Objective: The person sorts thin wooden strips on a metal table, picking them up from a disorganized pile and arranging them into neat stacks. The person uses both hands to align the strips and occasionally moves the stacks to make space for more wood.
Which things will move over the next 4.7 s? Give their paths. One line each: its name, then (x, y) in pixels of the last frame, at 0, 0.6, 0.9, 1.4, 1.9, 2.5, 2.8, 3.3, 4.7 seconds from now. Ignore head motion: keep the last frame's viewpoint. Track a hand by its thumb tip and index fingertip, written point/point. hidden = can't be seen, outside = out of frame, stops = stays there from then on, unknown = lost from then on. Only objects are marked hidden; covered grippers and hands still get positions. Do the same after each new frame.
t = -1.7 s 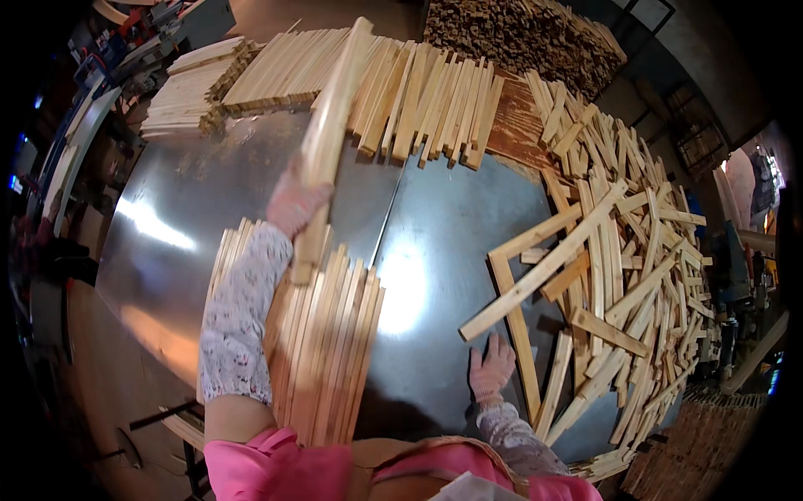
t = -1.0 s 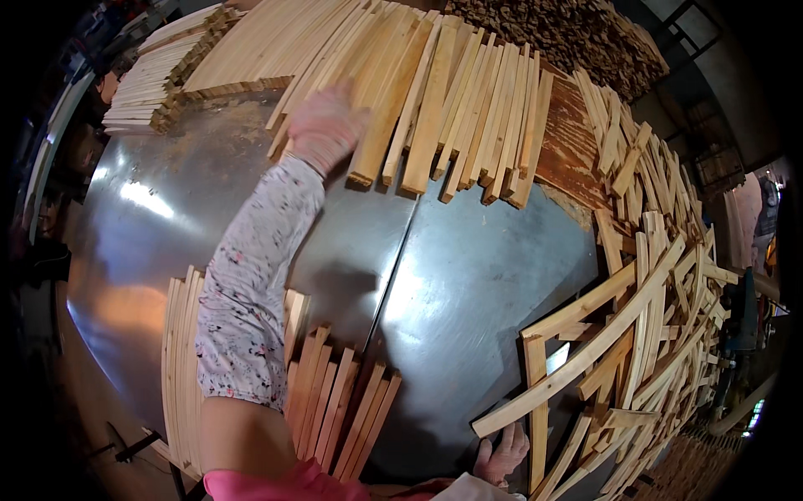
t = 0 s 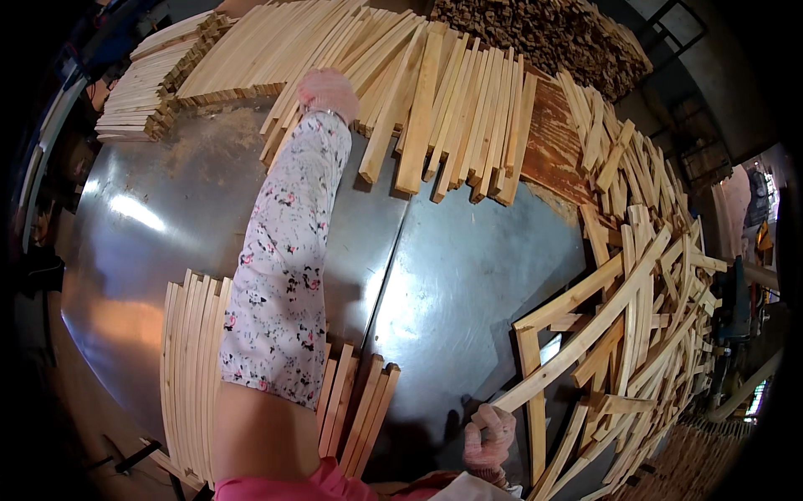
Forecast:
wide wooden strip: (420, 110) (420, 110) (420, 110) (401, 117) (432, 97) (451, 87) (452, 90) (457, 88) hidden
bunch of pale wooden strips: (370, 69) (362, 69) (367, 71) (362, 75) (386, 82) (372, 87) (363, 88) (366, 77) (380, 92)
left hand: (336, 102)/(325, 79) (335, 108)/(312, 89) (371, 151)/(351, 124) (351, 115)/(340, 101) (400, 131)/(384, 117) (402, 138)/(408, 111) (401, 130)/(402, 113) (405, 108)/(394, 76) (422, 152)/(417, 143)
right hand: (469, 425)/(482, 410) (433, 246)/(439, 236) (424, 180)/(431, 190) (401, 185)/(439, 166) (397, 158)/(407, 138) (421, 143)/(425, 131) (412, 156)/(429, 140) (438, 129)/(450, 115) (444, 156)/(453, 151)

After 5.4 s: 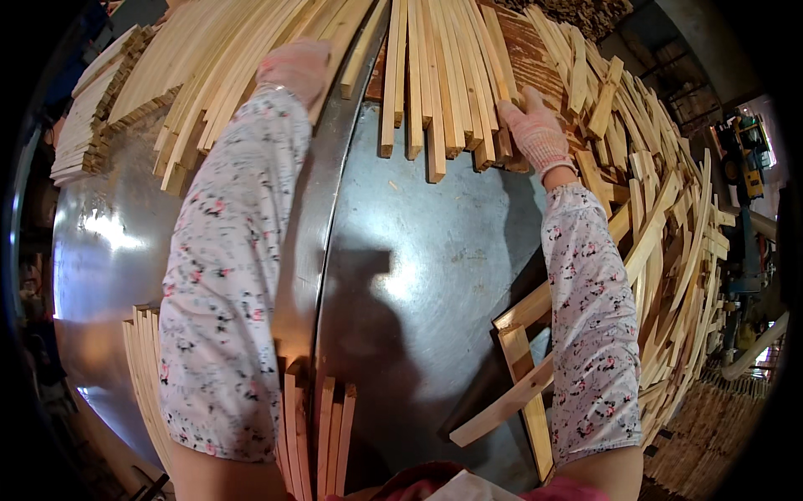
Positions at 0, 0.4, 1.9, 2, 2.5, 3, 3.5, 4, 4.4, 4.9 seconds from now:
bunch of aligned wooden strips: (445, 78) (409, 68) (402, 62) (399, 63) (398, 72) stops
bunch of pale wooden strips: (295, 44) (276, 55) (272, 51) (254, 67) stops
long wooden strip: hidden hidden hidden hidden (462, 55) (500, 145) outside (242, 466) (233, 453) (233, 453)
long pale wooden strip: (604, 302) (604, 302) (604, 302) (604, 302) (604, 302) (604, 302) (604, 302) (604, 302) (577, 361) outside
tan wooden strip: hidden hidden hidden hidden hidden (530, 392) (530, 392) (523, 391) (491, 404) (338, 413)
left hand: (311, 68)/(322, 56) (331, 96)/(323, 75) (279, 112)/(276, 92) (277, 97)/(268, 84) (279, 150)/(273, 118) (363, 395)/(368, 352) outside (304, 494)/(269, 475) (490, 426)/(467, 397) outside
right hand: (497, 103)/(521, 88) (458, 93)/(470, 90) (450, 99)/(464, 99) (452, 100)/(466, 96) (437, 148)/(458, 152) (510, 341)/(500, 336) (551, 486)/(532, 477) (533, 449)/(555, 429) (515, 450)/(528, 414) (354, 481)/(344, 464)

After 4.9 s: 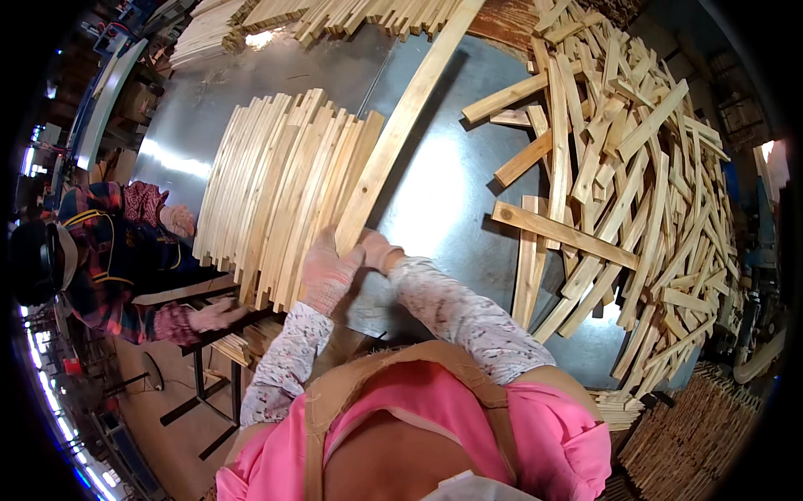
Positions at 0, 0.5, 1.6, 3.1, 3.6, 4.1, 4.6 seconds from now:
long pale wooden strip: (401, 119) (262, 221) hidden hidden hidden hidden hidden
tan wooden strip: (358, 169) (338, 215) stops
slender pale wooden strip: hidden (421, 245) (380, 257) (380, 257) (380, 257) (390, 214) (382, 246)
narrow wooden strip: hidden hidden (482, 196) (593, 391) hidden hidden hidden
brownish wooden strip: (565, 234) (565, 234) (565, 234) (565, 234) (565, 234) (508, 249) (509, 246)
left hand: (359, 246)/(339, 225) (379, 254)/(376, 211) (315, 208)/(279, 186) (552, 387)/(571, 374) (514, 362)/(508, 347) (400, 304)/(377, 287) (377, 304)/(380, 301)
right hand: (349, 252)/(348, 238) (443, 270)/(447, 251) (477, 217)/(491, 197) (605, 389)/(600, 390) (588, 395)/(584, 394) (519, 323)/(532, 297) (565, 328)/(568, 305)

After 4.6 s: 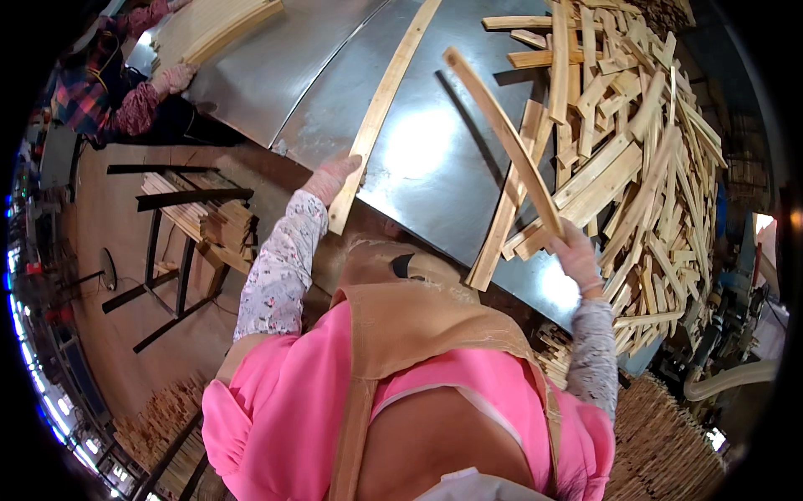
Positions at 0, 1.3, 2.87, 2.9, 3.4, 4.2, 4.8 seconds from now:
slender pale wooden strip: (380, 106) (286, 51) (276, 65) stops
brownish wooden strip: (508, 138) (273, 64) (270, 76) stops
thin wooden strip: hidden (564, 35) (549, 11) (544, 10) (452, 27) (409, 56) (389, 70)
orange-brown wooden strip: hidden hidden (565, 27) (566, 29) (459, 50) (394, 96) (393, 84)
flat tan wooden strip: (506, 207) (506, 207) (506, 207) (506, 207) (506, 207) (506, 207) (445, 138)
light wooden strip: hidden hidden hidden hidden hidden (463, 132) (408, 79)
left hand: (360, 158)/(363, 161) (245, 125)/(235, 111) (507, 31)/(509, 22) (500, 30)/(505, 25) (420, 92)/(428, 80) (365, 132)/(366, 108) (362, 135)/(350, 105)
right hand: (551, 235)/(557, 215) (546, 96)/(559, 96) (560, 92)/(580, 84) (560, 91)/(581, 84) (432, 93)/(437, 82) (430, 209)/(455, 189) (418, 143)/(417, 116)

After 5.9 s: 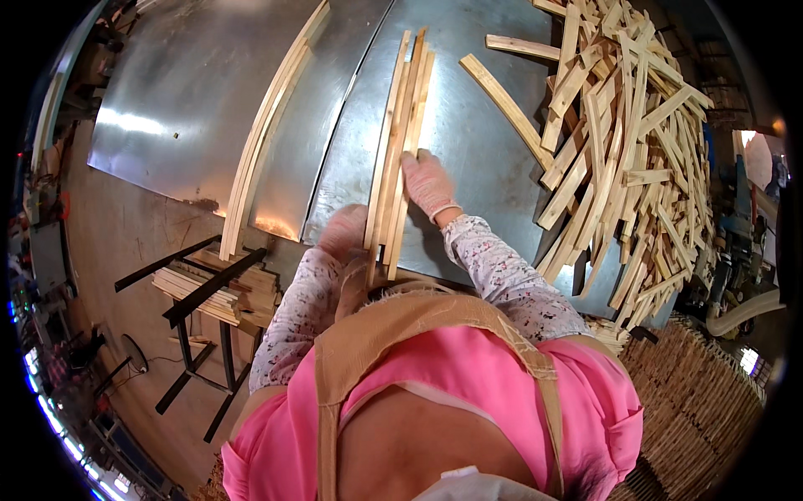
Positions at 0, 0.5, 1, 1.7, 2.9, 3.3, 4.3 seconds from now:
thin wooden strip: (386, 135) (374, 110) (339, 97) (287, 88) hidden hidden hidden
orange-brown wooden strip: (399, 144) (383, 136) (383, 136) (383, 136) (371, 159) (379, 138) (379, 138)
flat tan wooden strip: (409, 163) (390, 158) (390, 158) (390, 158) hidden hidden hidden
light wooden strip: (404, 144) (388, 140) hidden hidden hidden hidden hidden
flat pale wooden strip: (507, 109) (503, 95) (400, 152) (397, 155) hidden hidden hidden
light wooden strip: hidden hidden (530, 76) (377, 78) (285, 143) stops
broad pale wooden strip: hidden hidden (524, 142) (524, 142) (524, 142) (525, 189) (588, 276)
left hand: (377, 214)/(371, 197) (375, 189)/(343, 161) (306, 168)/(297, 162) (312, 139)/(295, 104) (379, 192)/(352, 158) (436, 188)/(427, 161) (547, 243)/(542, 232)
right hand: (410, 160)/(414, 159) (511, 121)/(526, 116) (405, 143)/(418, 137) (458, 155)/(464, 129) (430, 131)/(444, 128) (510, 200)/(510, 195) (547, 247)/(544, 233)

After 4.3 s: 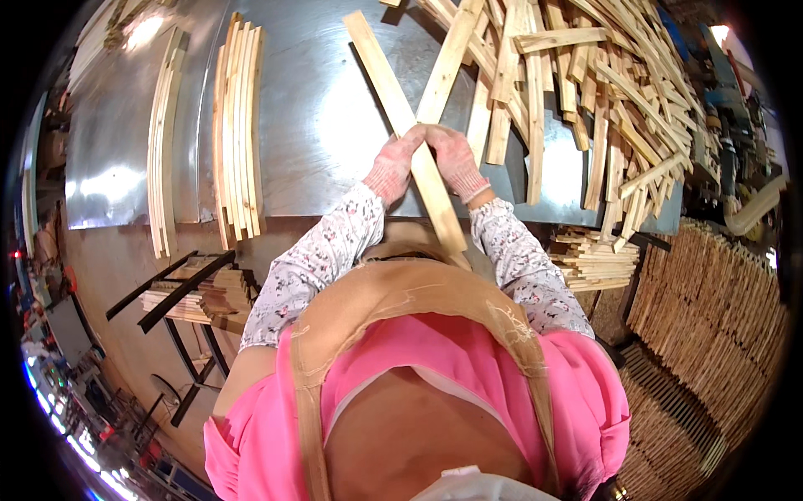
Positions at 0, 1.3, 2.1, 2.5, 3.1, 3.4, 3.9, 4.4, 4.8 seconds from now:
broad pale wooden strip: (404, 132) (261, 104) (260, 120) (260, 120) (260, 120) hidden hidden hidden hidden
flat wooden strip: (449, 63) (383, 83) (478, 106) hidden hidden hidden hidden hidden hidden
golden wooden strip: hidden hidden hidden (456, 62) (357, 56) (279, 85) (265, 120) stops
pale wooden strip: hidden hidden outside (496, 51) (378, 86) (331, 108) (275, 112) stops
yellowish wooden strip: hidden hidden hidden hidden hidden hidden outside outside (422, 38)
bunch of flat wooden strips: hidden hidden hidden hidden hidden hidden outside outside (479, 49)
left hand: (424, 137)/(423, 129) (273, 156)/(249, 131) (417, 82)/(397, 54) (471, 53)/(464, 56) (361, 99)/(353, 101) (267, 92)/(273, 93) outside outside (403, 115)/(394, 122)
right hand: (419, 140)/(417, 127) (365, 62)/(373, 69) (502, 43)/(527, 20) (483, 89)/(472, 86) (369, 116)/(370, 128) (321, 152)/(323, 148) outside outside (465, 100)/(497, 81)

